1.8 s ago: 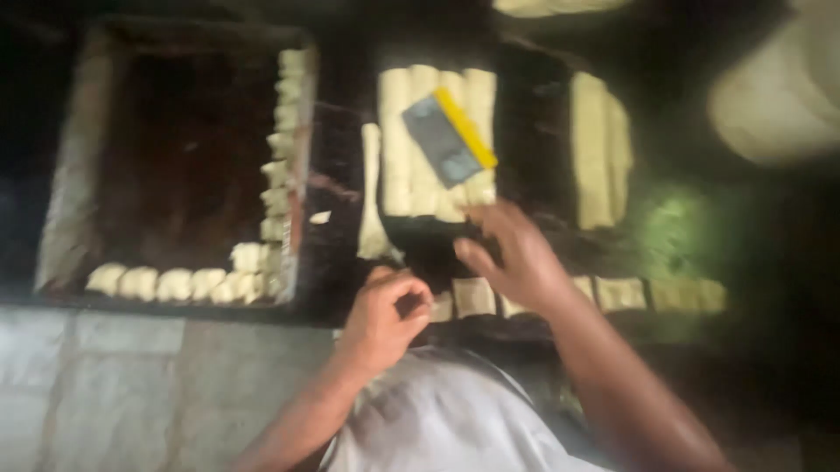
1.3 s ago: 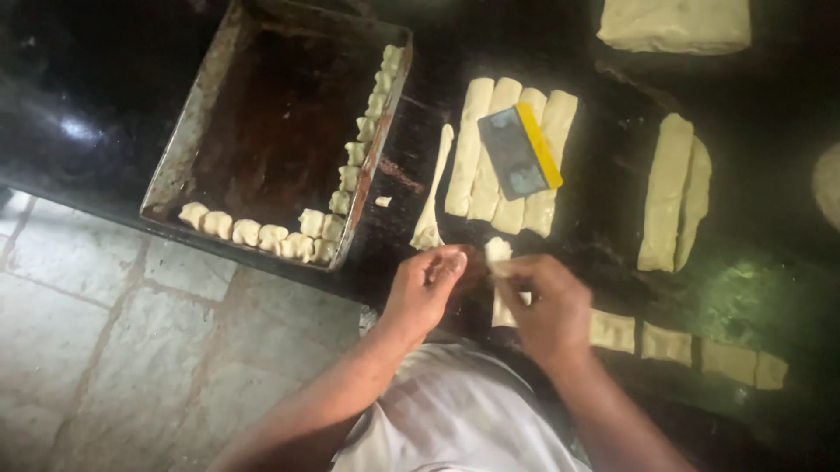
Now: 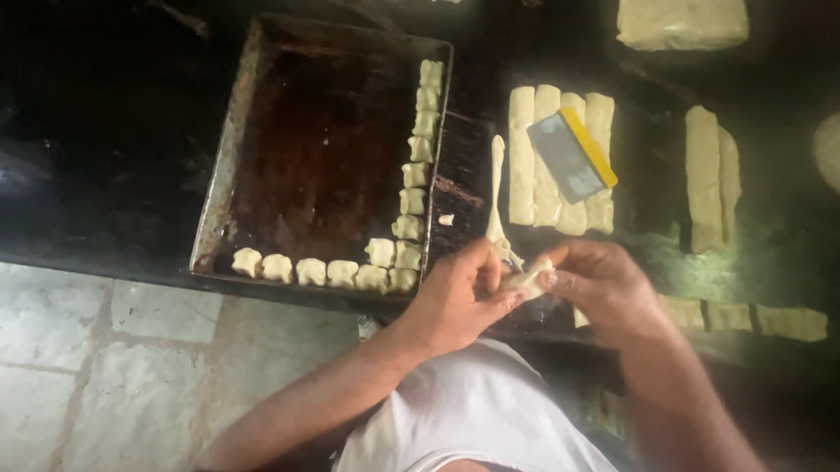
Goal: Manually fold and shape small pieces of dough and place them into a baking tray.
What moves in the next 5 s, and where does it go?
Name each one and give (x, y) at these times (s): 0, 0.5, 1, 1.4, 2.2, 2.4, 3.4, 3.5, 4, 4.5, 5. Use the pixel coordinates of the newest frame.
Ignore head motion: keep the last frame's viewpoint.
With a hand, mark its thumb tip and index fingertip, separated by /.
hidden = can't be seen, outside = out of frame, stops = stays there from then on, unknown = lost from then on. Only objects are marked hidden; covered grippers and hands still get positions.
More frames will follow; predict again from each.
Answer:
small dough piece: (529, 279) (529, 275) (499, 268) (485, 249) (503, 264) (499, 260) (491, 297) (484, 300) (372, 252) (357, 258) (372, 251)
left hand: (519, 294)/(490, 284) (516, 282)/(533, 259) (496, 270)/(501, 248) (485, 261)/(487, 229) (504, 271)/(511, 251) (499, 263)/(497, 237) (382, 254)/(371, 214) (359, 251)/(348, 217) (348, 239)/(338, 216) (381, 265)/(389, 260) (451, 268)/(450, 240)
right hand: (541, 278)/(534, 273) (528, 325)/(539, 288) (523, 310)/(531, 310) (526, 300)/(527, 282) (518, 300)/(516, 285) (515, 301)/(518, 292) (519, 287)/(520, 277) (495, 304)/(501, 285) (412, 265)/(415, 243) (545, 240)/(543, 227) (605, 329)/(616, 321)

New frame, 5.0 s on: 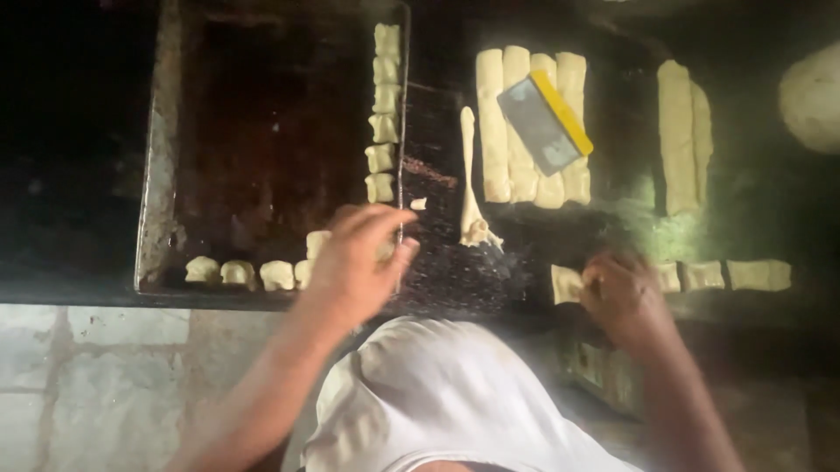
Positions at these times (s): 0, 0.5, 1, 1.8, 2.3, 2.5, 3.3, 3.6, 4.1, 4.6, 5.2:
small dough piece: (568, 285) (438, 195) (475, 221) (499, 243) (523, 243) (517, 246) (484, 254) (472, 260) (392, 236) (278, 248) (269, 241)
left hand: (411, 246)/(408, 215) (449, 198)/(441, 180) (478, 230)/(481, 225) (492, 225)/(507, 222) (511, 257)/(486, 254) (526, 264)/(532, 246) (484, 260)/(462, 199) (357, 229)/(349, 180) (258, 248)/(246, 220) (300, 253)/(307, 248) (285, 229)/(282, 195)
right hand: (579, 289)/(590, 280) (475, 231)/(472, 210) (511, 256)/(499, 236) (505, 256)/(507, 239) (536, 232)/(522, 218) (511, 224)/(520, 208) (505, 259)/(494, 230) (491, 253)/(484, 240) (429, 227)/(433, 214) (378, 204)/(360, 181) (637, 261)/(643, 237)

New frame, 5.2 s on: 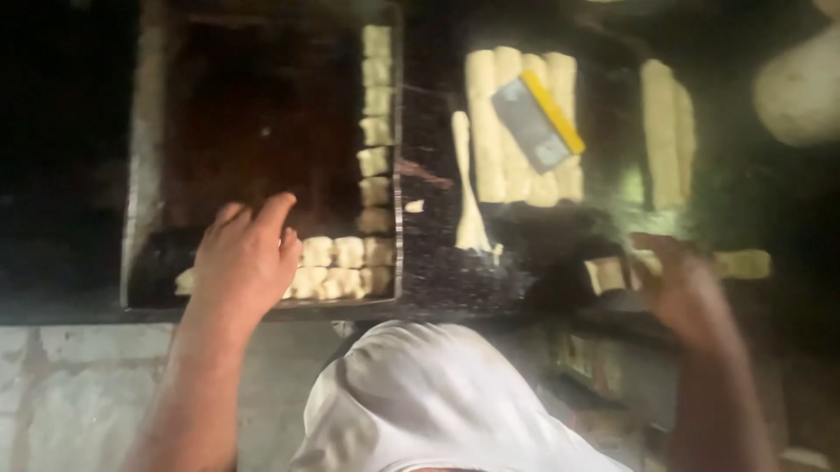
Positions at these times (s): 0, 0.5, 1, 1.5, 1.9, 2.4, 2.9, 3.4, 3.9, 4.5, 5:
small dough piece: (606, 274) (470, 229) (455, 194) (503, 233) (509, 251) (520, 250) (477, 256) (482, 258) (451, 241) (313, 245) (305, 249)
left hand: (289, 233)/(287, 199) (476, 239)/(478, 240) (457, 196)/(455, 185) (500, 241)/(508, 237) (505, 243)/(517, 237) (508, 249)/(508, 252) (468, 264)/(452, 275) (485, 276)/(459, 216) (458, 247)/(461, 225) (260, 265)/(238, 227) (304, 257)/(309, 252)
right hand: (636, 265)/(642, 241) (518, 247)/(514, 233) (513, 275)/(505, 268) (518, 227)/(520, 219) (519, 237)/(523, 231) (526, 230)/(526, 220) (638, 289)/(624, 268) (485, 242)/(486, 237) (478, 269)/(480, 264) (344, 231)/(347, 214) (358, 204)/(340, 183)

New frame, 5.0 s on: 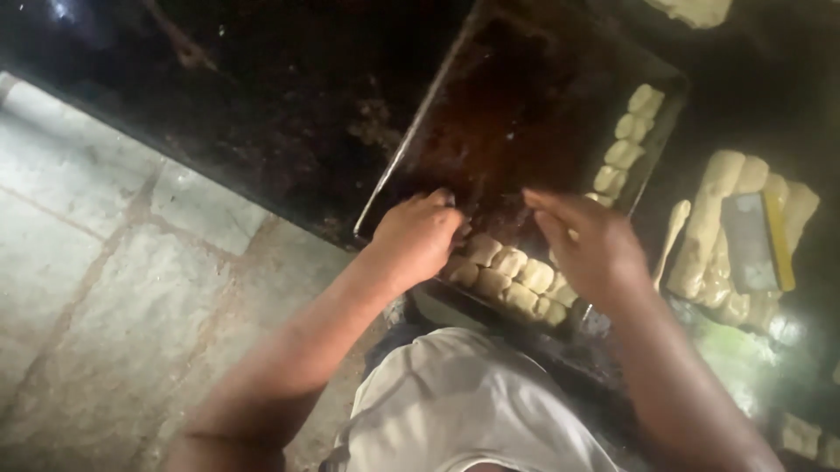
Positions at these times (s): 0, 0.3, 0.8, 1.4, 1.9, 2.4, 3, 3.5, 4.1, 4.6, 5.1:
small dough piece: (459, 229) (440, 226) (443, 224) stops
small dough piece: hidden hidden (740, 407) (628, 328) (670, 325) (647, 317) (625, 252) (641, 272) (638, 287) (526, 272) (423, 226)
left hand: (445, 235)/(451, 232) (436, 220)/(447, 215) (503, 195)/(506, 161) (614, 331)/(625, 328) (660, 337)/(651, 333) (631, 329)/(649, 303) (618, 256)/(620, 234) (633, 280)/(639, 259) (630, 298)/(643, 284) (499, 270)/(500, 238) (407, 223)/(416, 199)
right hand: (535, 213)/(525, 187) (672, 282)/(671, 273) (779, 412)/(778, 395) (625, 347)/(651, 318) (666, 325)/(658, 305) (657, 351)/(651, 337) (607, 314)/(605, 300) (676, 318)/(673, 305) (637, 325)/(651, 316) (543, 270)/(532, 250) (454, 218)/(444, 204)

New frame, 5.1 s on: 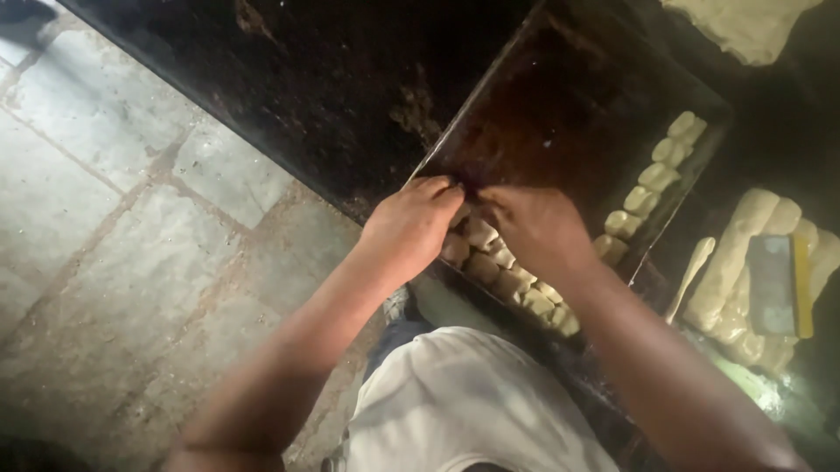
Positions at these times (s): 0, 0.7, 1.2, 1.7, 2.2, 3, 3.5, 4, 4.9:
small dough piece: (461, 211) (440, 189) (432, 180) (423, 170) stops
small dough piece: hidden hidden hidden outside (675, 266) (744, 304) (750, 343) (771, 356) (667, 307)
left hand: (445, 205)/(459, 183) (425, 182)/(446, 180) (423, 192)/(443, 188) (631, 328)/(658, 306) (629, 256)/(624, 244) (685, 299)/(700, 282) (682, 318)/(712, 313) (697, 349)/(669, 334) (617, 289)/(614, 285)
right hand: (490, 209)/(482, 194) (621, 296)/(622, 271) (801, 424)/(801, 422) outside (626, 302)/(622, 293) (712, 317)/(722, 305) (649, 350)/(711, 331) (715, 341)/(695, 320) (645, 290)/(661, 265)

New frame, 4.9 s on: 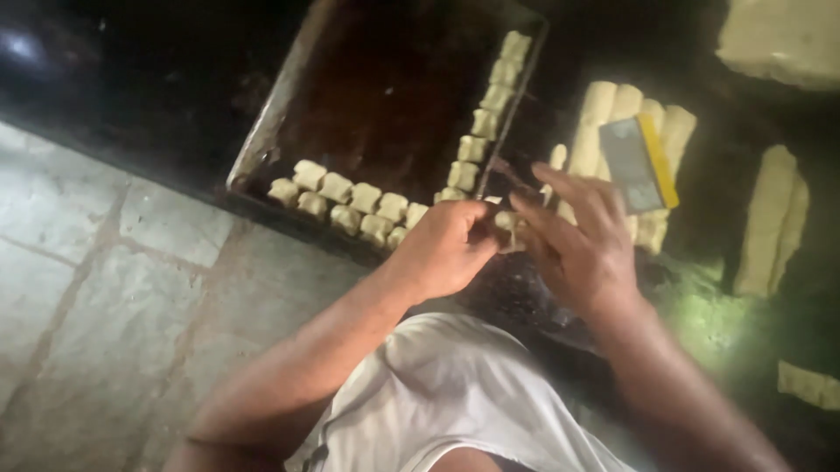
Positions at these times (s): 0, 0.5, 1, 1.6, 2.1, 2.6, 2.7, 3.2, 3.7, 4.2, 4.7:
small dough piece: (508, 229) (279, 189) (277, 176) (275, 163) (290, 165) (275, 163) (272, 163) (257, 162) stops
long flat dough piece: (808, 385) (808, 385) (808, 385) (808, 385) (808, 385) (808, 385) (837, 388) (685, 347) (652, 313) (652, 308) (552, 242)
left hand: (504, 232)/(507, 230) (280, 235)/(271, 205) (268, 187)/(286, 169) (264, 164)/(290, 159) (260, 160)/(281, 167) unknown
right hand: (523, 225)/(522, 196) (326, 171)/(331, 174) (387, 153)/(393, 145) (600, 239)/(598, 234) (630, 262)/(627, 258) (835, 393)/(835, 378) (804, 388)/(812, 378) (632, 341)/(642, 325) (592, 317)/(606, 302) (606, 293)/(597, 276) (547, 285)/(558, 259)

